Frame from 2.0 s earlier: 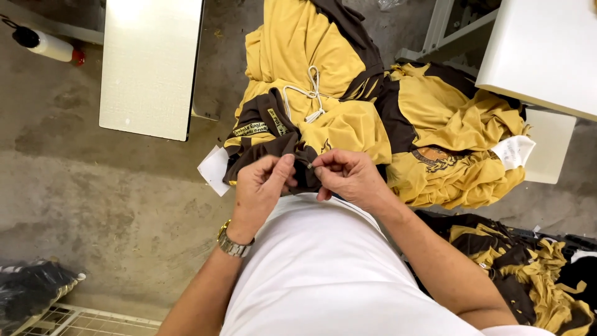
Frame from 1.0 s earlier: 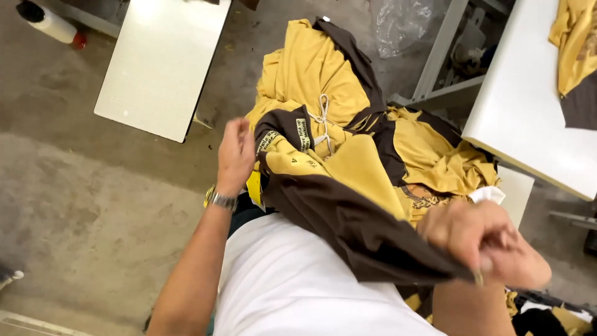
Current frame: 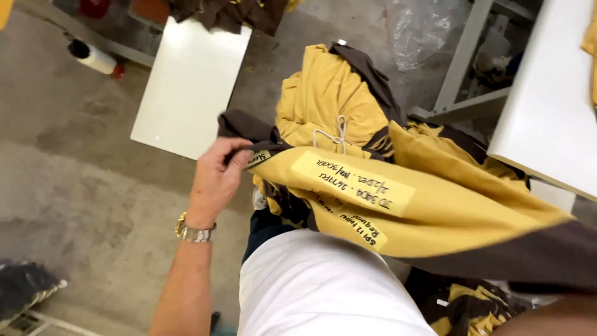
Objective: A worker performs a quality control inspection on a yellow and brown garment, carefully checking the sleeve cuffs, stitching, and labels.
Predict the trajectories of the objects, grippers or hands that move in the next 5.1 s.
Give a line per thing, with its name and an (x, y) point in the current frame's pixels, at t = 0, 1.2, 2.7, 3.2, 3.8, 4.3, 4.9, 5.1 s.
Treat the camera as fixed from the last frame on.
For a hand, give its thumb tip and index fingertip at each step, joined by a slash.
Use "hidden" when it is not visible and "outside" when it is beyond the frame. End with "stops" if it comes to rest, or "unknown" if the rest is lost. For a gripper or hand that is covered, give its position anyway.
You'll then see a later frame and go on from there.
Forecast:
yellow and brown T-shirt with taped notes: (382, 205) (334, 173) (328, 192) (320, 195) (322, 204) (325, 202) stops
left hand: (248, 149)/(248, 143) (281, 198)/(273, 181) (301, 186)/(297, 178) (301, 198)/(304, 175) (308, 211)/(313, 199) (311, 206)/(315, 198) (316, 209)/(321, 203) (323, 220)/(324, 208)
right hand: (589, 232)/(593, 230) (303, 178)/(288, 154) (344, 195)/(345, 206) (326, 209)/(324, 196) (329, 205)/(322, 199) (336, 203)/(333, 202) (329, 207)/(326, 206) (328, 205)/(326, 209)

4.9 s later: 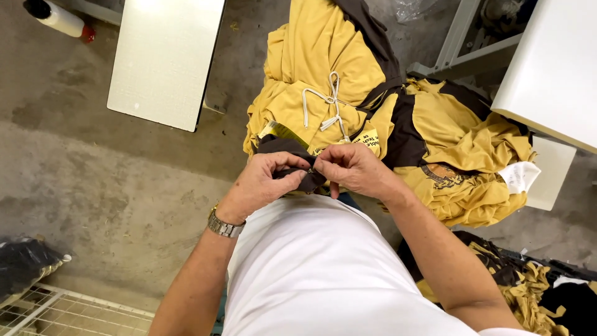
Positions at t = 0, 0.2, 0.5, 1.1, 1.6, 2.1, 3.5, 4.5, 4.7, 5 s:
left hand: (303, 173)/(309, 165) (312, 183)/(313, 171) (307, 188)/(313, 181) (305, 175)/(311, 179) (299, 180)/(305, 174) (287, 172)/(288, 182) (295, 168)/(295, 164) (311, 174)/(313, 150) (304, 161)/(312, 161) (305, 160)/(311, 162)
right hand: (318, 169)/(315, 169) (317, 168)/(315, 172) (314, 166)/(321, 179) (314, 167)/(320, 182) (320, 179)/(318, 171) (322, 174)/(321, 168) (307, 177)/(305, 171) (318, 166)/(308, 161) (323, 173)/(317, 157) (325, 176)/(315, 166)

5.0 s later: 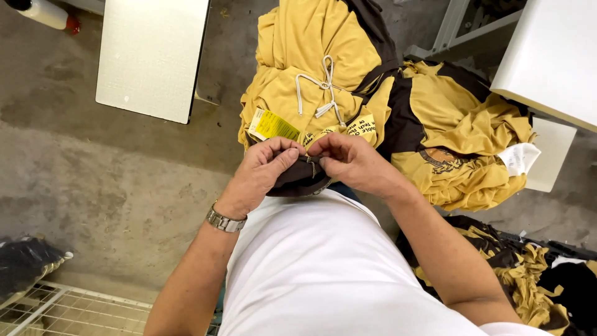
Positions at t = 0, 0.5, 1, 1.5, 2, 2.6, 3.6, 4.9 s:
left hand: (298, 147)/(304, 149) (301, 160)/(304, 161) (301, 159)/(302, 155) (302, 160)/(305, 150) (302, 166)/(300, 154) (295, 160)/(287, 163) (299, 163)/(299, 167) (302, 166)/(305, 159)
right hand: (319, 164)/(309, 154) (315, 168)/(311, 150) (319, 157)/(309, 159) (318, 149)/(317, 157) (323, 153)/(315, 155) (315, 171)/(311, 165) (310, 166)/(309, 157) (317, 162)/(313, 166)

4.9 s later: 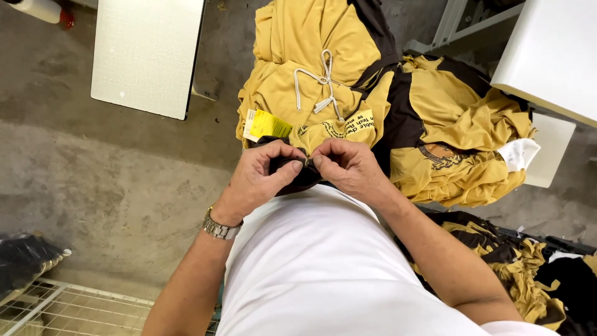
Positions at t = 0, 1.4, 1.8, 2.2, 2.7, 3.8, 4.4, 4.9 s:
yellow and brown T-shirt with taped notes: (306, 147) (292, 148) (296, 148) (296, 148) (295, 148) (302, 151) (297, 147) (297, 146)
left hand: (301, 163)/(304, 155) (295, 171)/(297, 163) (298, 175)/(299, 169) (296, 177)/(297, 171) (297, 168)/(296, 174) (285, 165)/(285, 169) (298, 165)/(298, 159) (301, 171)/(298, 161)
right hand: (315, 159)/(312, 163) (302, 159)/(294, 154) (306, 160)/(299, 158) (307, 160)/(301, 158) (306, 170)/(300, 164) (314, 161)/(317, 162) (308, 163)/(315, 164) (309, 169)/(302, 156)

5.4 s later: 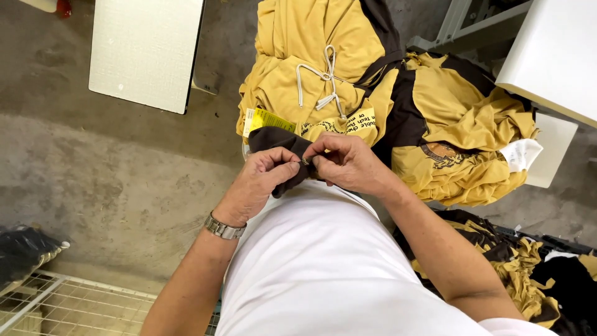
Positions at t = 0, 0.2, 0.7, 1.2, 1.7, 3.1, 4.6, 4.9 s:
left hand: (299, 165)/(300, 166) (303, 169)/(304, 168) (302, 172)/(303, 164) (303, 172)/(298, 147) (308, 174)/(303, 153) (264, 150)/(259, 145) (211, 138)/(205, 126) (194, 140)/(214, 139)
right hand: (315, 162)/(306, 157) (312, 158)/(299, 153) (312, 140)/(304, 132) (314, 164)/(313, 160) (312, 165)/(310, 160) (322, 169)/(324, 162) (319, 163)/(317, 154) (318, 153)/(306, 152)

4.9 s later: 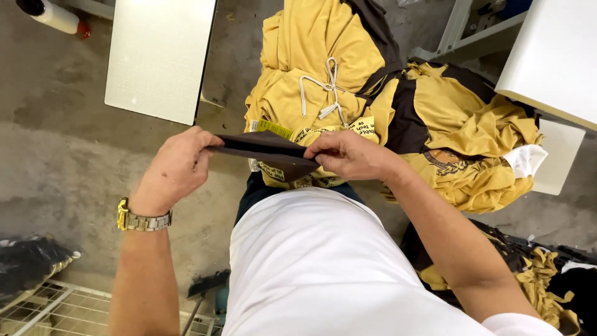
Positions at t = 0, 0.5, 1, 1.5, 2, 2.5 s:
left hand: (202, 147)/(221, 146) (196, 138)/(202, 145) (194, 141)/(199, 140) (206, 139)/(202, 135) (207, 118)/(206, 123) (211, 119)/(210, 126)
right hand: (320, 159)/(309, 158) (318, 163)/(315, 172) (321, 159)/(314, 167) (317, 144)/(311, 151) (326, 128)/(321, 135) (322, 118)/(320, 128)

